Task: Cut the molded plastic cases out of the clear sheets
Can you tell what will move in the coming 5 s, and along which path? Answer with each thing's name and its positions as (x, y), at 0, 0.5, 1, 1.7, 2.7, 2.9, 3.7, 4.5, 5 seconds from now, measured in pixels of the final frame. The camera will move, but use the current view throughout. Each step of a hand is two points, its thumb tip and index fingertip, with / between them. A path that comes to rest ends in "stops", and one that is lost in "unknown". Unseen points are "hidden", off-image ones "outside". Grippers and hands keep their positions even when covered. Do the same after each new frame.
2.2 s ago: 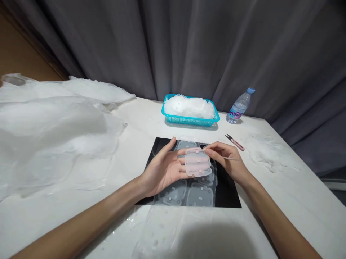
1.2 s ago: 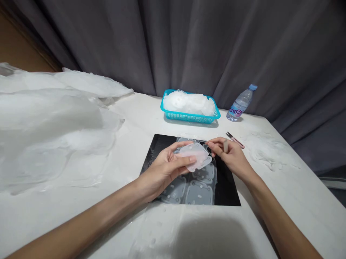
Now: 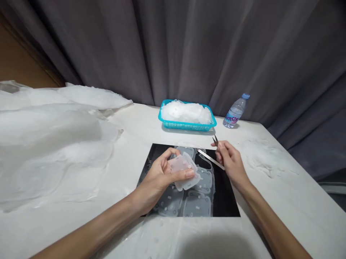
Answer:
pink thread snips: (216, 142) hidden hidden hidden (192, 168) (192, 167) hidden hidden (226, 144)
translucent plastic case: (184, 171) (178, 167) (180, 167) (181, 171) (182, 172) (182, 172) (176, 176) (174, 172) (171, 162)
left hand: (195, 171)/(184, 163) (187, 161)/(178, 162) (184, 158)/(183, 164) (187, 163)/(187, 167) (188, 165)/(186, 169) (187, 166)/(186, 169) (186, 164)/(186, 166) (187, 163)/(184, 166) (180, 155)/(178, 154)
right hand: (219, 143)/(213, 148) (197, 171)/(187, 183) (195, 173)/(184, 161) (195, 176)/(187, 159) (195, 179)/(191, 158) (197, 177)/(191, 157) (198, 171)/(196, 191) (204, 161)/(206, 180) (226, 142)/(224, 143)

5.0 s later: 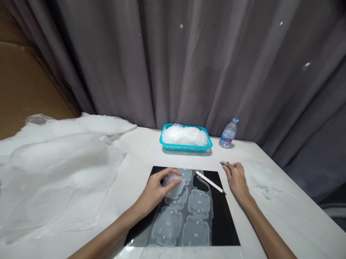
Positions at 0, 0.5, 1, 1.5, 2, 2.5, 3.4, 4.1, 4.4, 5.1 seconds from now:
white flat craft knife: (210, 182) (210, 182) (210, 182) (213, 181) (206, 189) (205, 196) (207, 204) (198, 207) (219, 170) (223, 188)
pink thread snips: (224, 165) (223, 163) (226, 164) (230, 171) stops
clear sheet of molded cases: (183, 219) (183, 219) (183, 219) (186, 222) (186, 224) (186, 224) (188, 225) (187, 223) (185, 220) (182, 220)
translucent plastic case: (184, 176) (184, 176) (184, 176) (184, 176) (184, 176) (184, 176) (184, 176) (178, 181) (196, 166) (172, 190)
right hand: (225, 163)/(223, 163) (223, 163)/(221, 164) (225, 165)/(224, 162) (216, 189)/(223, 191) (185, 194)/(186, 197) (183, 197)/(182, 199) (188, 199)/(186, 201) (182, 194)/(177, 189) (203, 161)/(200, 163) (213, 171)/(206, 174)

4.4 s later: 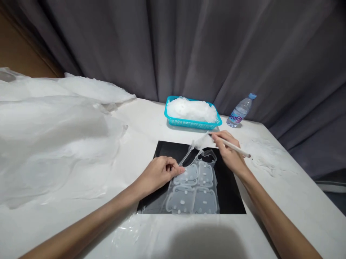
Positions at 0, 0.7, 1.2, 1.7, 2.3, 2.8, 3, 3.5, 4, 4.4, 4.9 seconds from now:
white flat craft knife: (231, 146) (234, 164) (232, 161) (232, 161) (232, 161) (232, 161) (232, 161) (219, 157) (222, 155) (239, 143) (227, 164)
clear sheet of molded cases: (194, 191) (192, 191) (192, 191) (196, 192) (195, 195) (195, 197) (194, 197) (194, 190) (194, 190) (194, 194) (188, 198)
translucent plastic case: (204, 142) (180, 164) (183, 168) (187, 173) (183, 166) (183, 178) (184, 180) (178, 164) (176, 97) hidden hidden
left hand: (186, 167)/(176, 176) (189, 160)/(186, 160) (189, 162)/(185, 165) (185, 179)/(191, 181) (185, 159)/(177, 163) (192, 174)/(188, 178) (193, 176)/(190, 176) (186, 154)/(181, 152) (186, 91)/(180, 93) (197, 195)/(198, 166) (201, 187)/(200, 164)
right hand: (214, 136)/(210, 138) (224, 147)/(215, 150) (214, 153)/(210, 145) (199, 145)/(199, 155) (196, 162)/(191, 160) (198, 156)/(194, 159) (204, 148)/(198, 145) (222, 160)/(225, 162) (224, 157)/(227, 160) (231, 143)/(232, 147) (208, 174)/(207, 171)

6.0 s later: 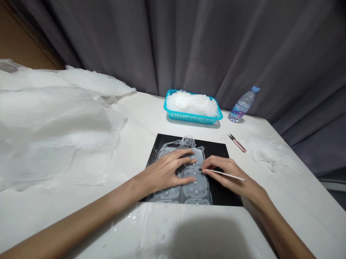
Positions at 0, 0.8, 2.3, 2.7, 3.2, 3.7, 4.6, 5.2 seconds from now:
white flat craft knife: (223, 174) (230, 148) (202, 152) (209, 164) (207, 162) (211, 163) (207, 181) (214, 180)
clear sheet of molded cases: (182, 191) (181, 187) (185, 187) (185, 188) (184, 191) (184, 186) (190, 191) (194, 187)
translucent plastic case: (195, 158) (205, 135) (183, 165) (182, 164) (185, 172) (180, 161) (182, 167) (173, 143)
left hand: (195, 181)/(197, 161) (196, 180)/(192, 140) (186, 161)/(179, 170) (189, 157)/(184, 161) (190, 168)/(191, 165) (185, 157)/(180, 147) (186, 163)/(182, 152) (180, 135)/(172, 131)
right hand: (204, 170)/(203, 174) (214, 136)/(208, 136) (199, 143)/(201, 149) (195, 158)/(192, 158) (206, 149)/(201, 149) (207, 151)/(205, 152) (198, 181)/(198, 169) (209, 177)/(204, 170)

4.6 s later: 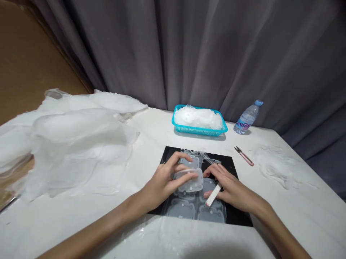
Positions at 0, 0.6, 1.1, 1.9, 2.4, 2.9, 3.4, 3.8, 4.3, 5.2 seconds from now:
white flat craft knife: (214, 195) (219, 194) (219, 192) (223, 178) (218, 185) (222, 187) (218, 190) (243, 161) (242, 184) (216, 168)
clear sheet of molded cases: (197, 204) (201, 201) (203, 199) (208, 201) (209, 202) (209, 202) (207, 200) (206, 198) (207, 203) (206, 199)
translucent plastic case: (190, 180) (181, 155) (189, 106) (193, 106) stops
translucent plastic case: (189, 163) (189, 163) (189, 163) (189, 163) (189, 163) (189, 163) (195, 162) (213, 151) (194, 176) (189, 176)
left hand: (193, 176)/(190, 164) (187, 148)/(181, 144) (195, 106)/(190, 104) (197, 185)/(197, 164) (198, 185)/(198, 164) (198, 184)/(197, 163) (196, 174)/(184, 173) (196, 178)/(184, 185) (197, 173)/(196, 172) (187, 166)/(183, 174)
right hand: (205, 194)/(205, 182) (217, 191)/(211, 183) (218, 191)/(212, 182) (201, 176)/(202, 176) (201, 177)/(199, 180) (203, 179)/(200, 181) (200, 177)/(193, 172) (225, 145)/(220, 147) (213, 173)/(200, 179) (203, 157)/(201, 163)

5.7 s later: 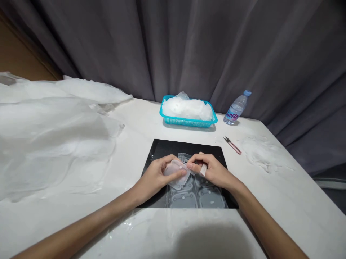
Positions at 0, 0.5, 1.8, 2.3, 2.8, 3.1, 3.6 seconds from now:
white flat craft knife: (203, 170) (205, 174) (215, 191) (217, 179) (222, 165) (216, 167) (215, 167)
translucent plastic case: (177, 174) (173, 168) (180, 176) (184, 169) (184, 164) stops
left hand: (186, 172)/(183, 171) (181, 164)/(176, 165) (186, 175)/(183, 173) (184, 171)/(184, 169) (180, 160)/(184, 163) (177, 156)/(183, 159) (175, 153)/(186, 159)
right hand: (187, 164)/(188, 172) (188, 166)/(186, 161) (194, 173)/(193, 174) (196, 164)/(196, 163) (201, 155)/(195, 159) (195, 160)/(194, 161) (197, 157)/(196, 159)

